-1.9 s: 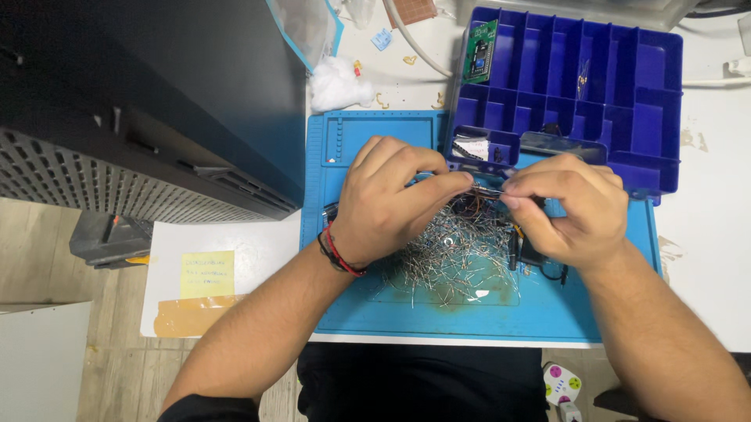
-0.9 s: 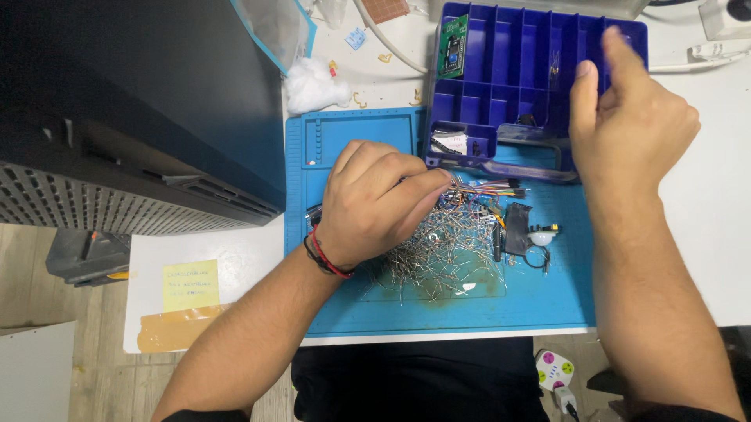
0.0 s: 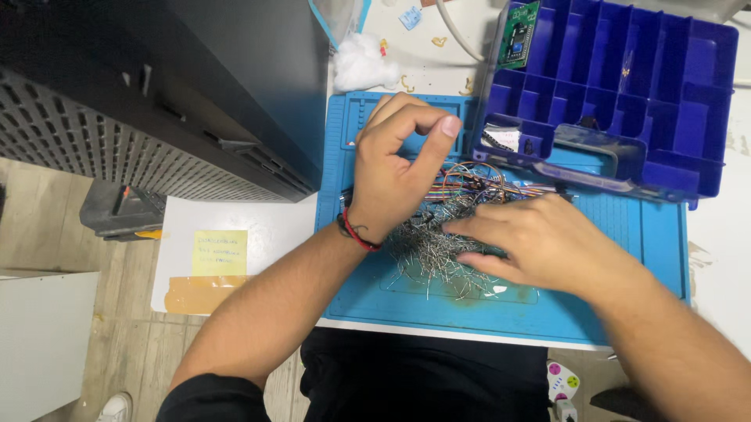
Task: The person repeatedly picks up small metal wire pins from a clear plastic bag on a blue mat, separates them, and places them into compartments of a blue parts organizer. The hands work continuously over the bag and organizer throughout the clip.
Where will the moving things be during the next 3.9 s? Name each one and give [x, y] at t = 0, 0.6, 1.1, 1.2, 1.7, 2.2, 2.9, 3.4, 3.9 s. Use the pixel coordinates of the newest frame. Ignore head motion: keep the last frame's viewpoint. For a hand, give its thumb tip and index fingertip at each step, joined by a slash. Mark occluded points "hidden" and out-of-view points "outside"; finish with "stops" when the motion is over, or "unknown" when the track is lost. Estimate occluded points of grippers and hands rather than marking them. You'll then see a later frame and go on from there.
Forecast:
small resistor with wire leads: hidden [447, 228] [517, 175] [511, 174] [516, 180] [512, 179] [519, 189] [518, 192] [521, 198]
left hand: [450, 121]/[451, 136] [462, 128]/[458, 144] [515, 191]/[510, 183] [517, 194]/[511, 165] [507, 180]/[516, 174] [502, 176]/[500, 170] [513, 195]/[522, 181] [512, 196]/[522, 189] [516, 198]/[528, 193]
right hand: [458, 259]/[448, 230] [458, 233]/[452, 228] [521, 170]/[526, 165] [518, 171]/[520, 166] [521, 175]/[521, 176] [522, 176]/[524, 178] [520, 183]/[526, 187] [522, 186]/[528, 188] [517, 192]/[525, 196]

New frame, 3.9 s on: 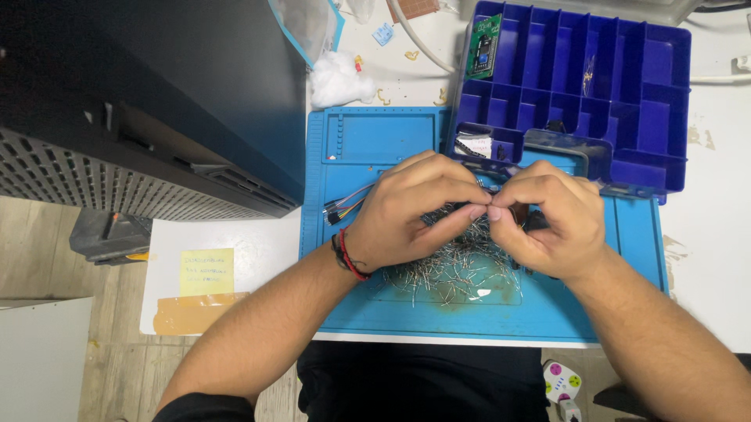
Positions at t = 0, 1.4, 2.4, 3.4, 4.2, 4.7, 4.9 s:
small resistor with wire leads: [488, 205] [486, 202] [484, 201] [489, 195] [489, 189] [480, 190] [482, 186]
left hand: [482, 206]/[492, 200] [475, 201]/[480, 202] [478, 200]/[484, 195] [482, 201]/[491, 193] [479, 195]/[488, 187] [474, 190]/[482, 182] [472, 188]/[479, 182]
right hand: [486, 199]/[493, 203] [486, 198]/[494, 204] [485, 197]/[493, 202] [492, 184]/[494, 187] [490, 182]/[498, 183] [486, 182]/[488, 186] [485, 182]/[490, 182]

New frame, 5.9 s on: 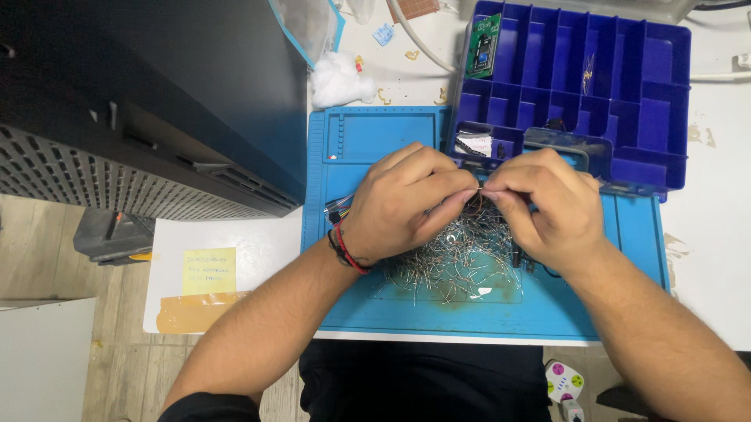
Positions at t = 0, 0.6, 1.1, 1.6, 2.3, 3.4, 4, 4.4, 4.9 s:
small resistor with wire leads: [480, 190] [483, 193] [482, 199] [484, 191] [485, 194] [482, 176] [601, 76] hidden hidden
left hand: [469, 188]/[480, 183] [472, 189]/[479, 184] [474, 195]/[481, 190] [474, 192]/[476, 186] [471, 190]/[477, 190] [465, 174]/[471, 170] [457, 160]/[455, 156] [466, 171]/[463, 169] [464, 238]/[459, 219]
right hand: [489, 182]/[487, 184] [481, 192]/[489, 190] [482, 196]/[484, 199] [489, 184]/[492, 185] [489, 186]/[494, 188] [494, 175]/[500, 171] [619, 88]/[624, 87] [615, 69]/[647, 29] [565, 113]/[557, 108]

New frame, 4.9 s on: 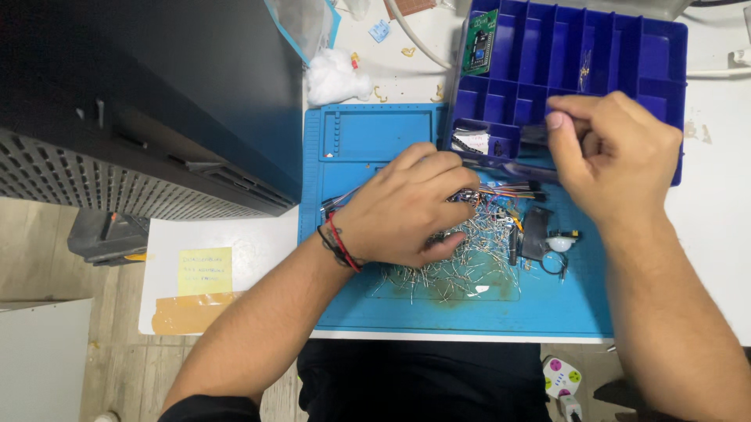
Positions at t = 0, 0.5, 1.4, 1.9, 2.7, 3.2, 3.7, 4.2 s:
left hand: [461, 237]/[456, 217] [476, 214]/[447, 237] [478, 191]/[477, 185] [473, 182]/[470, 177] [467, 187]/[480, 181] [471, 191]/[480, 184] [464, 188]/[474, 183] [472, 195]/[479, 190]
right hand: [561, 109]/[553, 104] [532, 127]/[523, 130] [480, 191]/[484, 173] [486, 186]/[497, 182] [481, 193]/[488, 192] [477, 192]/[488, 191] [482, 190]/[491, 194] [472, 183]/[481, 186]

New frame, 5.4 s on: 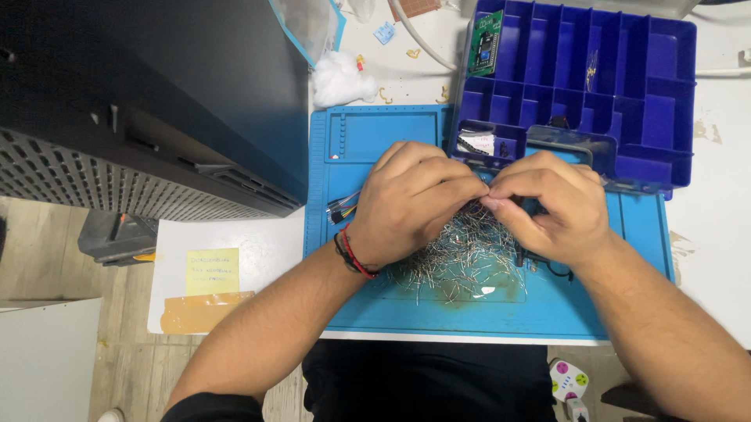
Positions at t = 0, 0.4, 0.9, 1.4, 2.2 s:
small resistor with wire leads: [486, 195] [486, 191] [486, 189] [549, 105] hidden
right hand: [486, 194]/[490, 195] [484, 188]/[487, 191] [484, 190]/[488, 193] [572, 112]/[576, 122] [612, 86]/[661, 98]

